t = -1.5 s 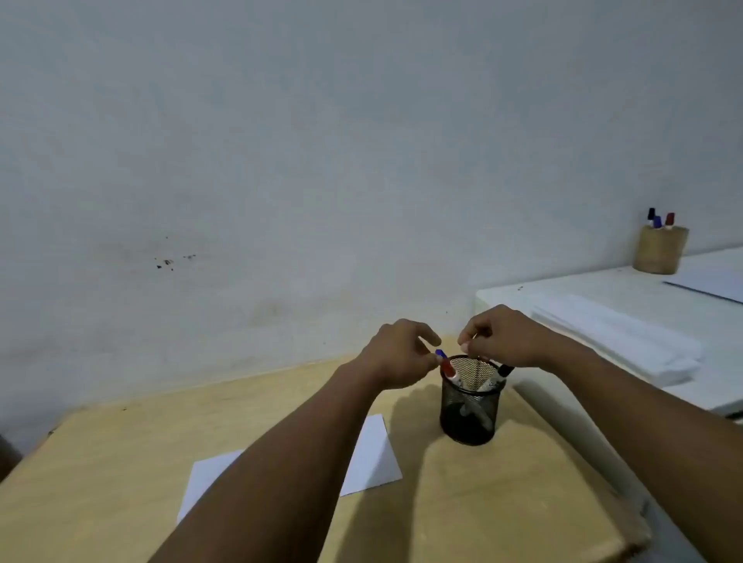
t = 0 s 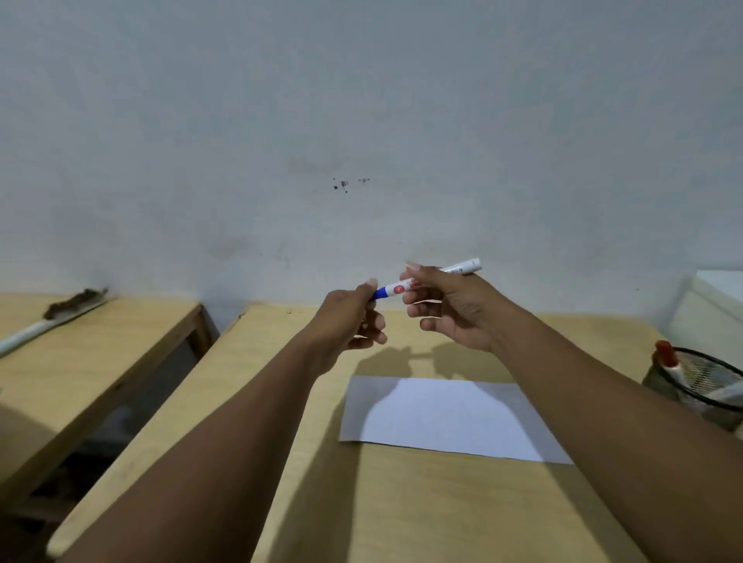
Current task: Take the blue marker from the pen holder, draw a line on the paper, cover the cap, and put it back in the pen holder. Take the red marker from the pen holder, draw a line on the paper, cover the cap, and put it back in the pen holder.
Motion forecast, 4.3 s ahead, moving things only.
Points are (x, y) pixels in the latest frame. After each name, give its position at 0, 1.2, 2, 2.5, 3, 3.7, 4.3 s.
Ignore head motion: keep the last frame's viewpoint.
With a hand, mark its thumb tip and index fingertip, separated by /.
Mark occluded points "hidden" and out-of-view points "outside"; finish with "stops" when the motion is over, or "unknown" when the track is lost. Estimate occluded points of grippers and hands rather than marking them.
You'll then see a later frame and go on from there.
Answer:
blue whiteboard marker: (425, 280) (396, 355) (441, 304) (571, 265) (632, 255) (680, 382) (680, 382)
red whiteboard marker: (680, 378) (680, 378) (680, 378) (680, 378) (680, 378) (680, 378) (525, 278)
blue marker cap: (377, 294) (328, 379) (326, 340) (490, 284) (562, 267) (676, 356) (676, 356)
red marker cap: (666, 353) (666, 353) (666, 353) (666, 353) (666, 353) (569, 289) (489, 236)
left hand: (371, 282)/(375, 313) (362, 398)/(331, 370) (334, 347)/(332, 351) (489, 280)/(487, 287) (567, 264)/(561, 270) (680, 352)/(678, 330) (501, 214)/(489, 233)
right hand: (405, 270)/(404, 283) (360, 366)/(366, 370) (408, 306)/(404, 306) (546, 263)/(538, 277) (645, 231)/(624, 264) (723, 309)/(727, 318) (518, 264)/(518, 265)

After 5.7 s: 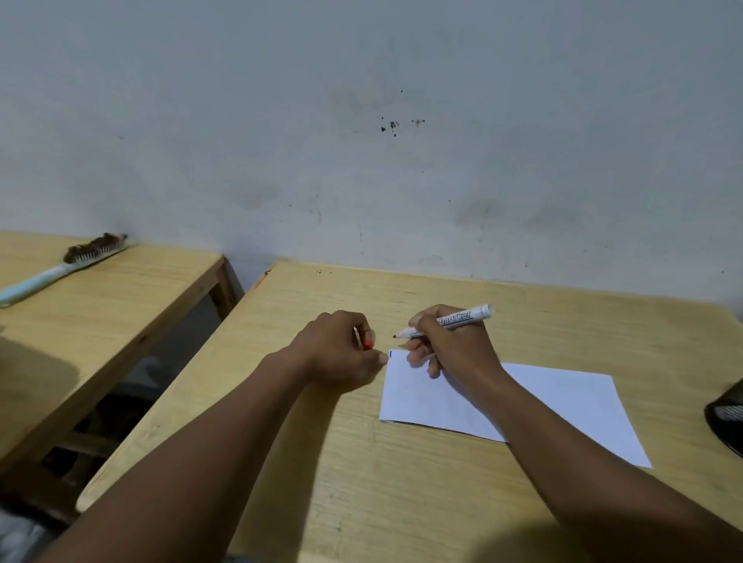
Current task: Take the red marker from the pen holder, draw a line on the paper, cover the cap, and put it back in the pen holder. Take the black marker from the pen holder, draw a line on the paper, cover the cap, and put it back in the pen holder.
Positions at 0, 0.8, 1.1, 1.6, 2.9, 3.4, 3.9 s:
red whiteboard marker: (443, 323) (445, 332) (504, 269) outside outside outside outside
black whiteboard marker: outside outside outside outside outside outside (681, 226)
red marker cap: (368, 342) (368, 347) (385, 303) (617, 243) outside outside outside
black marker cap: outside outside outside outside outside outside (690, 155)
left hand: (386, 355)/(367, 347) (393, 368)/(375, 343) (389, 310)/(383, 308) (623, 247)/(614, 245) outside outside (666, 168)/(672, 167)
right hand: (416, 322)/(412, 329) (403, 336)/(412, 343) (460, 261)/(464, 271) (733, 216)/(719, 233) outside outside outside/(706, 240)

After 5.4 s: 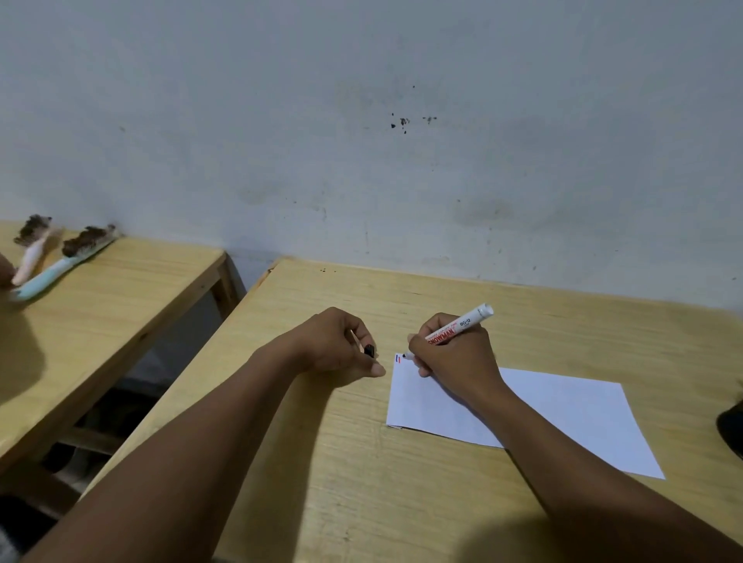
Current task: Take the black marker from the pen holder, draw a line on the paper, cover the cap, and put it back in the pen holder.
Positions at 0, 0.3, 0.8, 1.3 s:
black whiteboard marker: (450, 330) (449, 333) (566, 238) outside
black marker cap: (369, 351) (393, 329) (437, 287) outside
left hand: (383, 372)/(370, 356) (382, 357)/(372, 352) (436, 293)/(432, 288) outside/(742, 271)
right hand: (412, 342)/(422, 349) (409, 349)/(422, 356) (536, 235)/(522, 240) outside

